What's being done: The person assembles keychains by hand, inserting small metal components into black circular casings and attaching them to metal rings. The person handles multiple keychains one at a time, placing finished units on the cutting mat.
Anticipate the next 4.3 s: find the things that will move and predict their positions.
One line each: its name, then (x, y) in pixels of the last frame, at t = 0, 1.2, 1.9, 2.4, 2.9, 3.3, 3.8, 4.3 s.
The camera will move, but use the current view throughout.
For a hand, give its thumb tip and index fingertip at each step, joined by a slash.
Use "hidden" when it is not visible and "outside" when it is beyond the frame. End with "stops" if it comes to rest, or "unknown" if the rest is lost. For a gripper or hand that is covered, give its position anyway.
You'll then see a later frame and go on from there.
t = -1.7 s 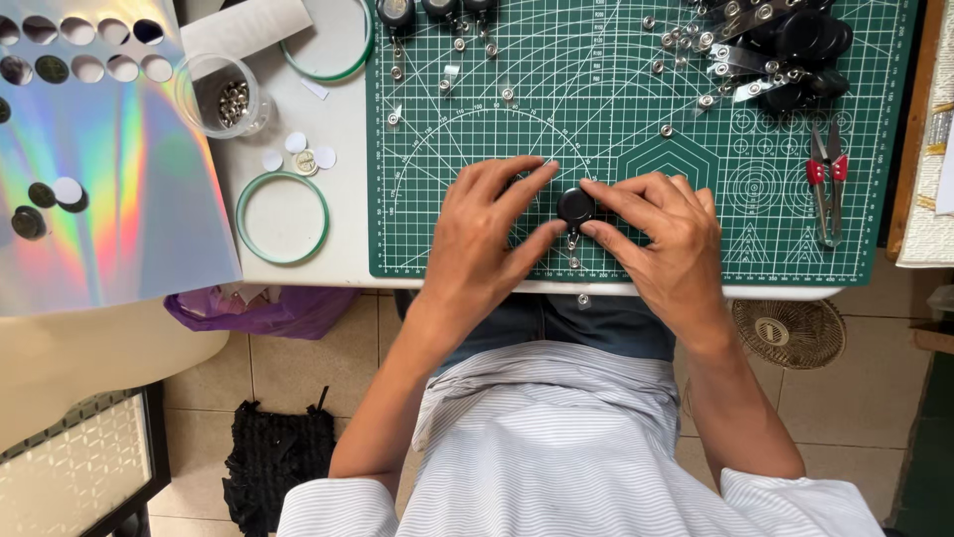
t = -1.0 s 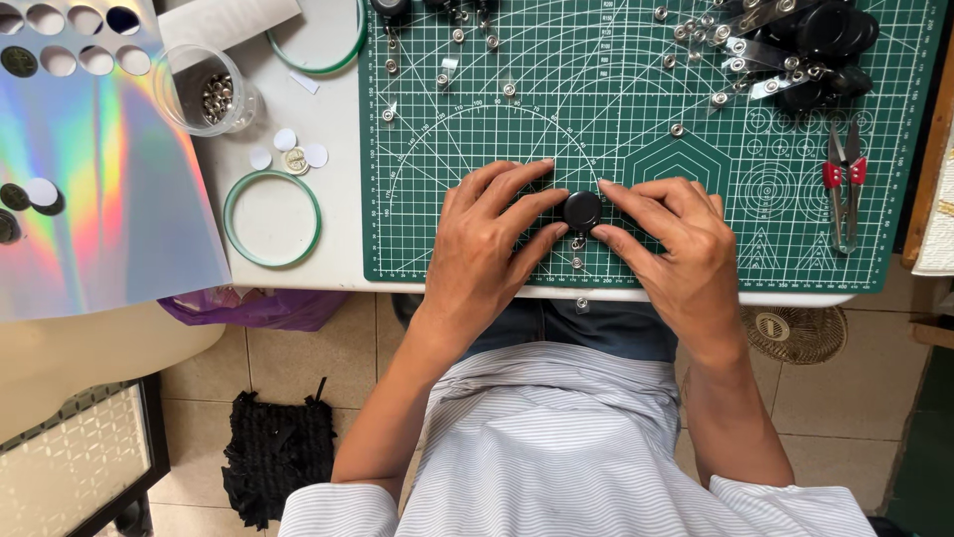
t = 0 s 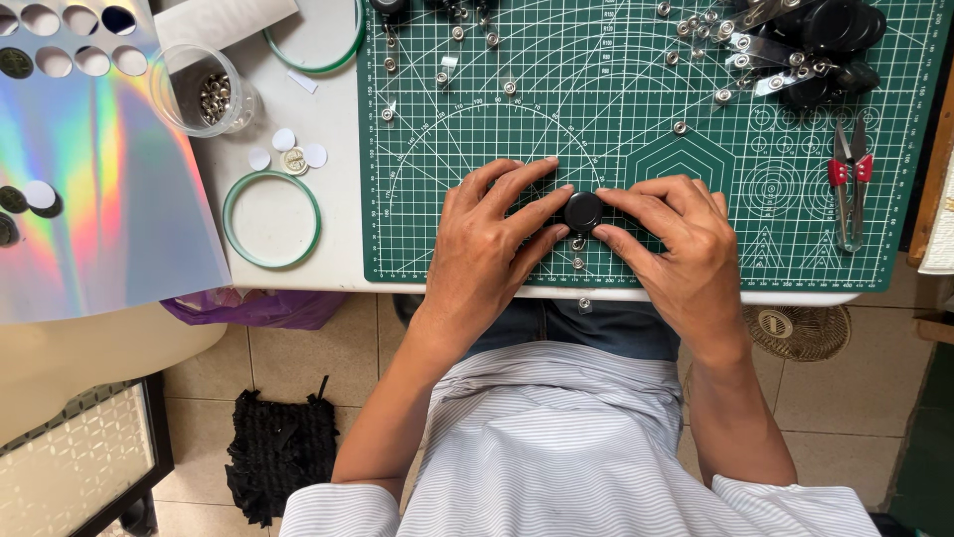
left hand: (566, 232)/(566, 188) (514, 279)/(493, 269) (315, 244)/(315, 220) (138, 134)/(90, 134) (131, 136)/(94, 138) (130, 135)/(100, 138) (79, 136)/(85, 139) (215, 152)/(248, 134)
right hand: (596, 235)/(604, 196) (670, 266)/(681, 259) (714, 223)/(711, 193) (719, 240)/(721, 214) (716, 241)/(718, 219) (718, 243)/(720, 220) (716, 243)/(719, 221) (673, 299)/(682, 266)

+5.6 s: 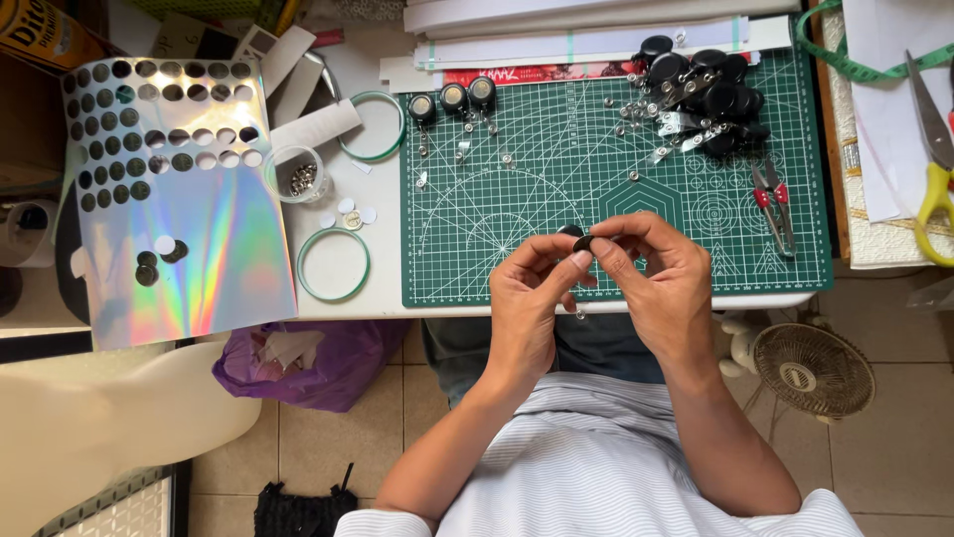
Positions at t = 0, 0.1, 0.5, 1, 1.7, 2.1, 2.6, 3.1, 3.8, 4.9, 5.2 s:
round dark sticker with gold logo: (583, 245) (583, 244) (564, 246) (576, 249) (573, 250) (570, 257) (570, 263) (573, 266) (579, 269) stops
left hand: (580, 257)/(582, 248) (573, 256)/(581, 248) (546, 246)/(562, 245) (558, 252)/(569, 244) (558, 258)/(567, 248) (556, 264)/(561, 254) (559, 270)/(564, 263) (561, 274)/(565, 266) (568, 279)/(571, 265) (573, 284)/(575, 276) (572, 284)/(574, 276)
right hand: (592, 244)/(592, 232) (595, 244)/(593, 231) (588, 240)/(583, 220) (585, 248)/(590, 222) (575, 267)/(587, 234) (578, 272)/(582, 251) (580, 276)/(585, 253) (584, 284)/(591, 251) (589, 280)/(600, 247) stops

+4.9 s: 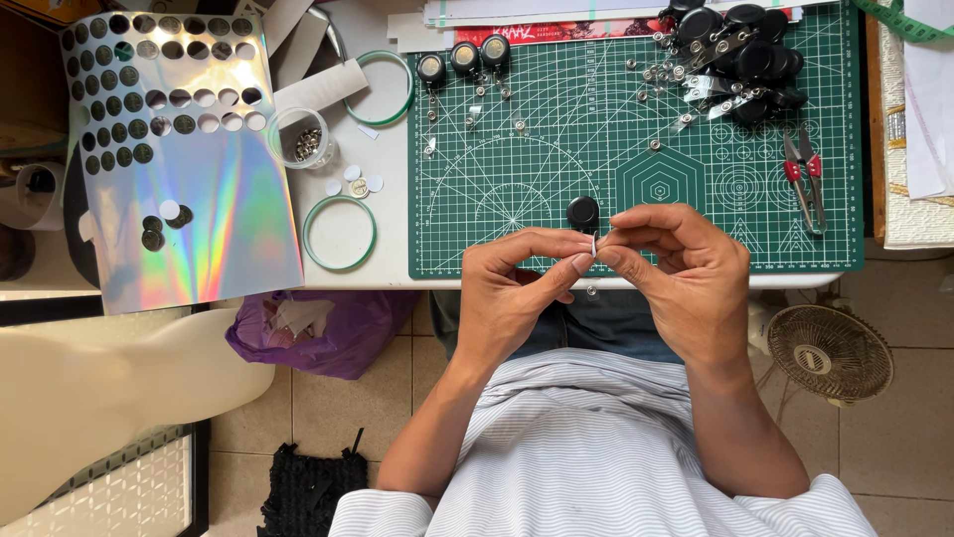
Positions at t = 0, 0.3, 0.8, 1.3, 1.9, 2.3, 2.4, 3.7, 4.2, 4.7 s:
round dark sticker with gold logo: (595, 246) (594, 247) (595, 249) (594, 246) (575, 236) (577, 242) (577, 246) (594, 256) stops
left hand: (585, 259)/(588, 251) (584, 259)/(587, 251) (585, 263)/(586, 254) (580, 256)/(585, 246) (557, 232)/(570, 237) (556, 238)/(568, 241) (560, 243)/(570, 243) (576, 254)/(581, 255) stops
right hand: (606, 252)/(618, 222) (605, 254)/(617, 224) (606, 254)/(618, 224) (602, 257)/(615, 225) (595, 264)/(612, 229) (575, 265)/(588, 223) (574, 263)/(584, 227) (598, 276)/(598, 241) (589, 277)/(589, 243) (589, 276)/(590, 245)

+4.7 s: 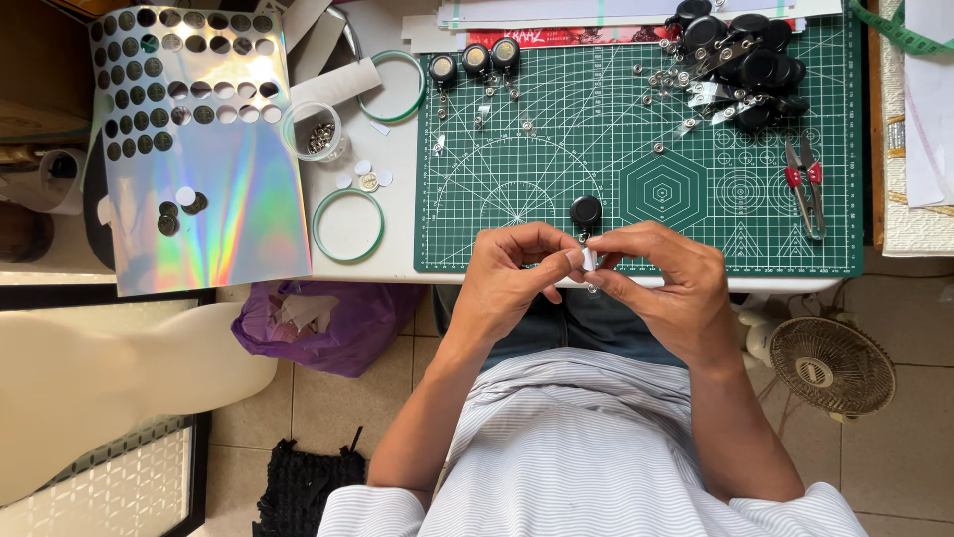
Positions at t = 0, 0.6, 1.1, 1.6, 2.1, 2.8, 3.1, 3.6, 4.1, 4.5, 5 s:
round dark sticker with gold logo: (595, 258) (596, 256) (596, 256) (598, 255) (619, 244) (647, 236) (640, 236) (610, 238) (598, 245) stops
round white sticker backing paper: (587, 260) (587, 258) (588, 257) (589, 257) (596, 251) (366, 168) (385, 164) stops
left hand: (577, 252)/(581, 254) (576, 252)/(580, 252) (572, 252)/(579, 252) (574, 251)/(580, 248) (581, 247)/(588, 244) (368, 174)/(365, 174) (356, 174)/(351, 170) (557, 241)/(557, 228) (586, 249)/(586, 245) stops
right hand: (591, 276)/(593, 246) (590, 277)/(598, 246) (594, 278)/(598, 245) (601, 272)/(602, 240) (621, 257)/(626, 224) (645, 250)/(655, 219) (634, 250)/(645, 220) (609, 253)/(619, 227) (598, 266)/(604, 233) (598, 273)/(614, 234) (603, 269)/(619, 235)

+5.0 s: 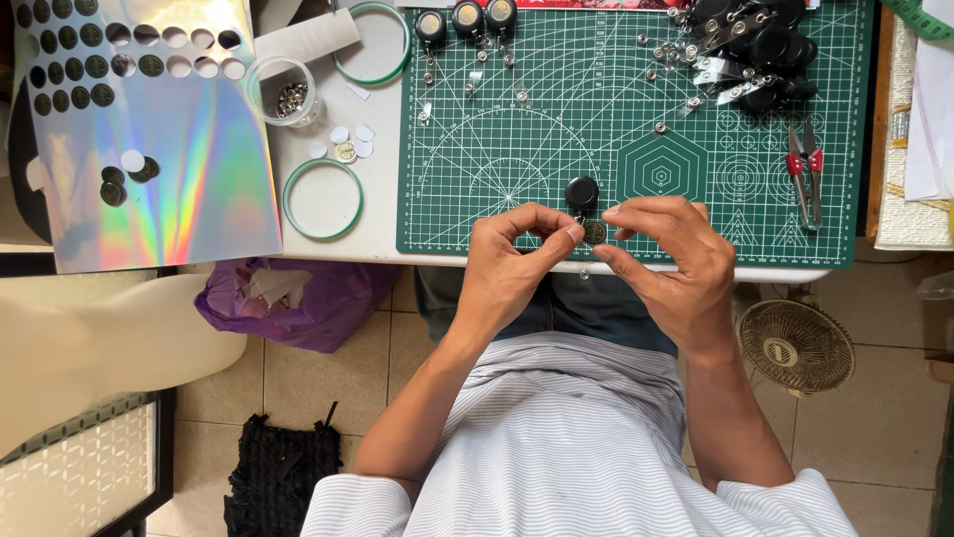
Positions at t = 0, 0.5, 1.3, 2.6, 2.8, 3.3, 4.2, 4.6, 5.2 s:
round dark sticker with gold logo: (593, 231) (594, 232) (602, 224) (651, 201) (638, 188) (625, 190) (603, 207) stops
left hand: (579, 232)/(578, 231) (581, 232)/(580, 231) (579, 232)/(584, 220) (586, 207)/(582, 159) (591, 202)/(589, 154) (596, 211)/(594, 158) (578, 203)/(591, 176) stops
right hand: (592, 253)/(611, 219) (591, 251)/(608, 219) (599, 242)/(612, 216) (646, 216)/(662, 188) (636, 203)/(650, 175) (624, 205)/(634, 176) (605, 219)/(616, 192) stops

